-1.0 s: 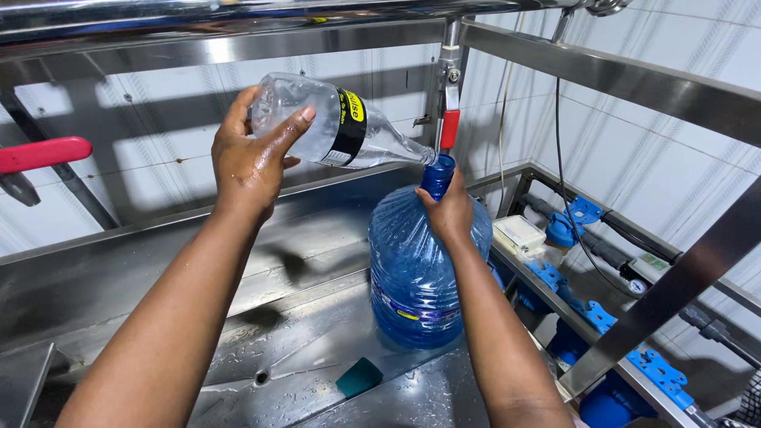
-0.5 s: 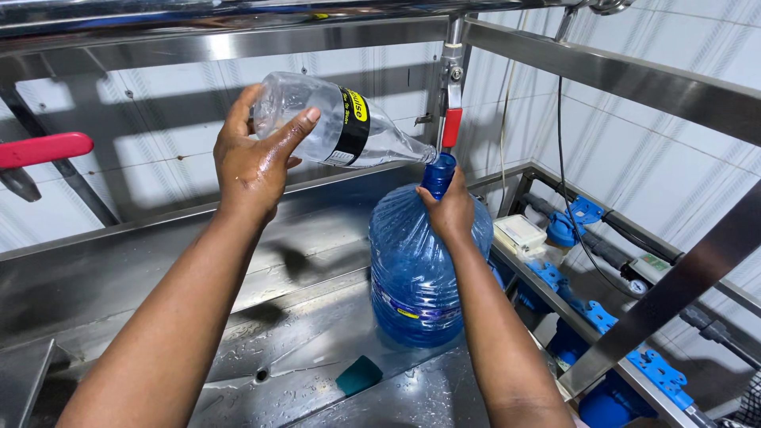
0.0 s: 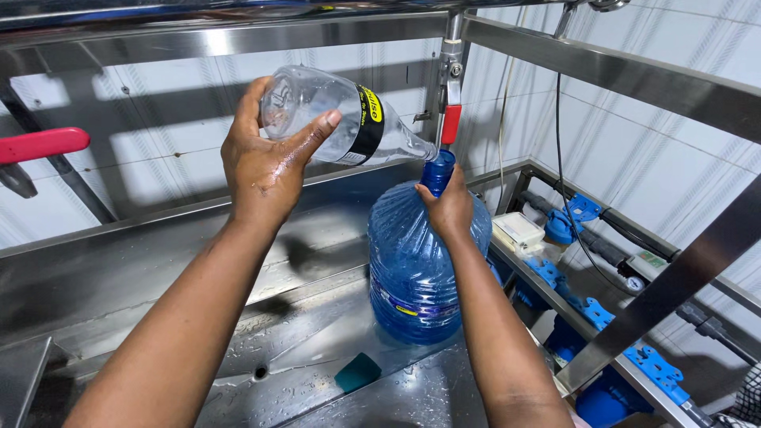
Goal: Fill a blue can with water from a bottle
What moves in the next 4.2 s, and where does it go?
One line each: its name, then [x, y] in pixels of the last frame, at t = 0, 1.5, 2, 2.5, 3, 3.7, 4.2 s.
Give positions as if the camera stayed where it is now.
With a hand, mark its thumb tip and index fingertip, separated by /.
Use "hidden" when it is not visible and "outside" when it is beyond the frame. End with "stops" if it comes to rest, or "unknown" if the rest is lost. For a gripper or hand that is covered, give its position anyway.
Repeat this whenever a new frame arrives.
clear plastic bottle with black and yellow label: [342, 121] [374, 132] [385, 137] [409, 145] [428, 138] [425, 134] [237, 258]
left hand: [332, 117]/[278, 84] [393, 155]/[327, 86] [404, 167]/[340, 89] [435, 183]/[379, 91] [455, 177]/[404, 72] [450, 178]/[402, 69] [201, 316]/[173, 300]
right hand: [415, 185]/[455, 163] [414, 186]/[453, 164] [416, 188]/[453, 164] [429, 185]/[450, 163] [431, 186]/[439, 179] [433, 190]/[433, 180] [395, 207]/[448, 181]

